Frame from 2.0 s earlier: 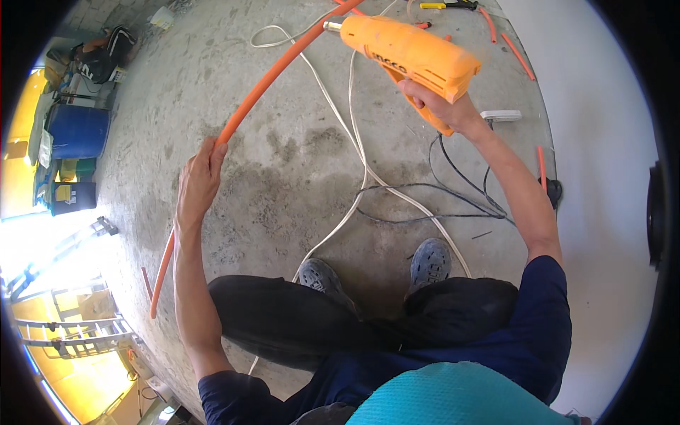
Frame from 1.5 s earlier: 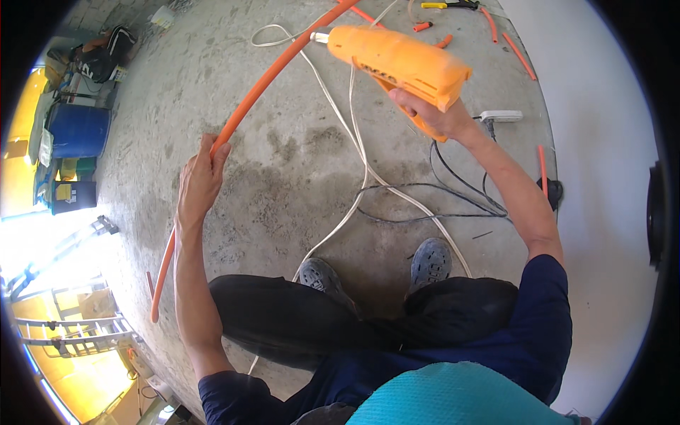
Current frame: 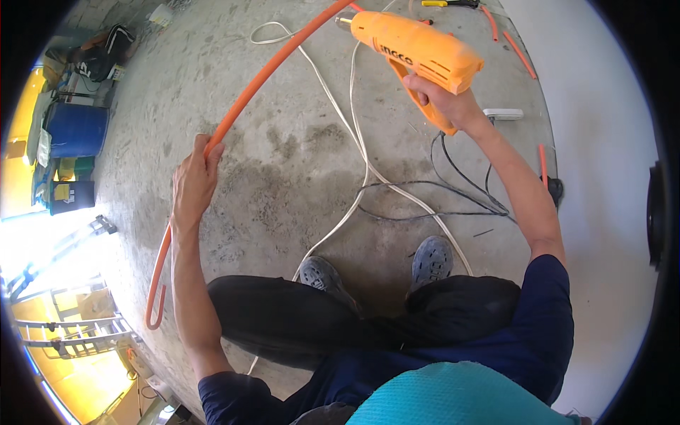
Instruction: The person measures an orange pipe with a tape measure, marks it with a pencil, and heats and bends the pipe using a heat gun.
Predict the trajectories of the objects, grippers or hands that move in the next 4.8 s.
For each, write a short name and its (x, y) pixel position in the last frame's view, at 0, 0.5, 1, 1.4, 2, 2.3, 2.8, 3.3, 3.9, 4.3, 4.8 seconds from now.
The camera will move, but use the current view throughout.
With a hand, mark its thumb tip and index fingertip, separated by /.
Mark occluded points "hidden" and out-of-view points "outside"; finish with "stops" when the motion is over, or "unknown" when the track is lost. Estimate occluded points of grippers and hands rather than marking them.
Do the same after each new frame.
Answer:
yellow-orange Ingco heat gun: (415, 52) (427, 41) (390, 76) (411, 62) (423, 53) (398, 74) (425, 51) (450, 34) (419, 53) (390, 75) (391, 77)
right hand: (408, 78)/(413, 79) (416, 64)/(423, 68) (388, 108)/(389, 94) (406, 89)/(408, 81) (414, 77)/(421, 78) (394, 102)/(397, 95) (415, 75)/(421, 77) (434, 51)/(436, 51) (411, 78)/(416, 77) (383, 106)/(385, 93) (387, 108)/(386, 91)

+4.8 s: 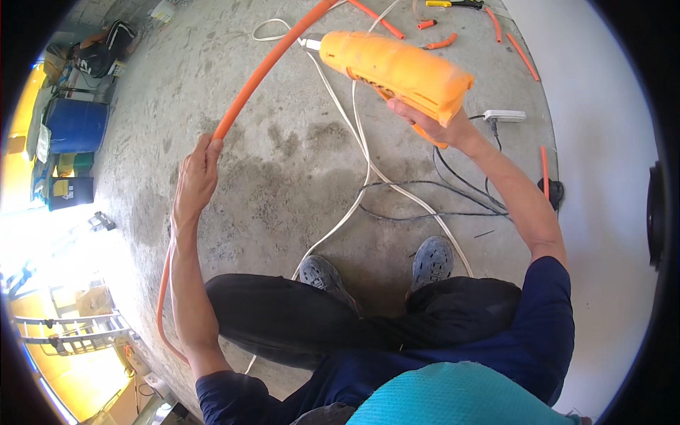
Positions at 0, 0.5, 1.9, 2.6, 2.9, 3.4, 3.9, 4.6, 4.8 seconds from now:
long orange pipe with bent end: (234, 110) (232, 115) (242, 108) (245, 107) (246, 106) (241, 106) (248, 102) (244, 120) (247, 123)
yellow-orange Ingco heat gun: (396, 75) (432, 38) (403, 68) (401, 61) (422, 47) (454, 18) (433, 32) (415, 56) (427, 49)
left hand: (219, 137)/(215, 146) (227, 142)/(214, 145) (227, 132)/(223, 146) (224, 131)/(228, 151) (226, 133)/(226, 151) (233, 138)/(223, 146) (234, 131)/(227, 144) (247, 132)/(239, 134) (251, 132)/(244, 133)
right hand: (391, 107)/(391, 89) (419, 61)/(425, 64) (397, 98)/(397, 79) (393, 93)/(394, 73) (413, 73)/(417, 70) (432, 35)/(438, 39) (422, 56)/(430, 60) (409, 89)/(414, 88) (421, 77)/(424, 74)

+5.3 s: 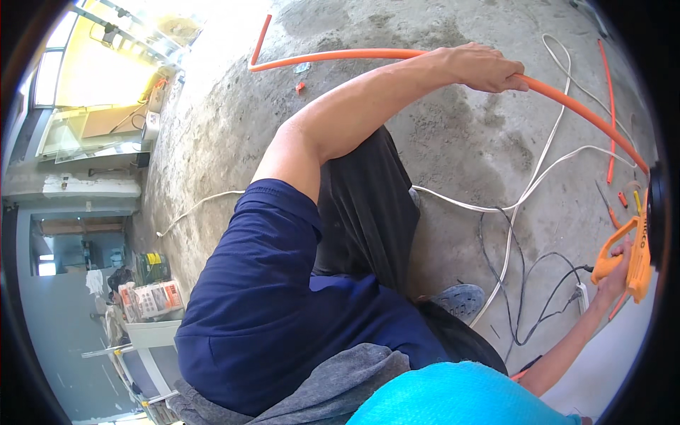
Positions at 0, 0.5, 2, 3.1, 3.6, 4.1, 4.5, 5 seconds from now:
long orange pipe with bent end: (528, 83) (527, 74) (537, 75) (539, 72) (537, 76) stops
yellow-orange Ingco heat gun: (637, 255) (633, 233) (635, 243) (633, 234) (637, 242) (614, 220) (611, 217) (636, 237)
left hand: (526, 88)/(511, 78) (525, 79)/(511, 68) (518, 77)/(507, 63) (514, 66)/(503, 60) (516, 66)/(501, 67) (520, 80)/(504, 68) (516, 77)/(501, 72) (513, 75)/(499, 73)
right hand: (627, 235)/(627, 241) (613, 233)/(615, 237) (620, 239)/(619, 245) (618, 231)/(617, 237) (621, 238)/(621, 243) (594, 223)/(603, 216) (592, 223)/(602, 217) (622, 235)/(619, 241)

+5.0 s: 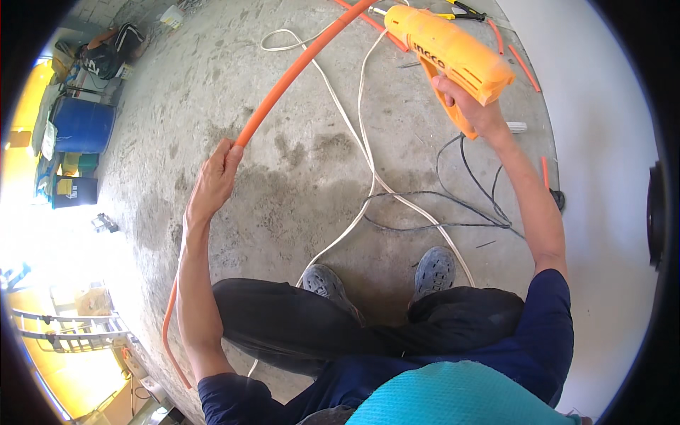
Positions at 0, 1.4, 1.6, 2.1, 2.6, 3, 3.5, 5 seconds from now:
yellow-orange Ingco heat gun: (447, 55) (432, 68) (441, 56) (440, 56) (400, 100) (425, 67) (449, 47) (450, 47)
right hand: (437, 78)/(443, 83) (422, 95)/(426, 92) (431, 80)/(439, 84) (431, 80)/(437, 81) (403, 127)/(399, 106) (418, 96)/(420, 84) (434, 70)/(440, 74) (434, 69)/(440, 70)

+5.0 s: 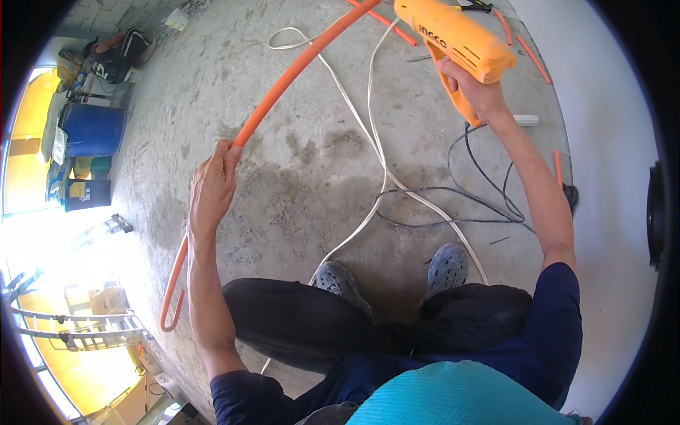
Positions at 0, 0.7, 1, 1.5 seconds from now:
yellow-orange Ingco heat gun: (455, 40) (410, 86) (418, 80) (449, 45)
right hand: (440, 63)/(446, 64) (409, 117)/(406, 94) (412, 111)/(412, 90) (435, 68)/(442, 72)

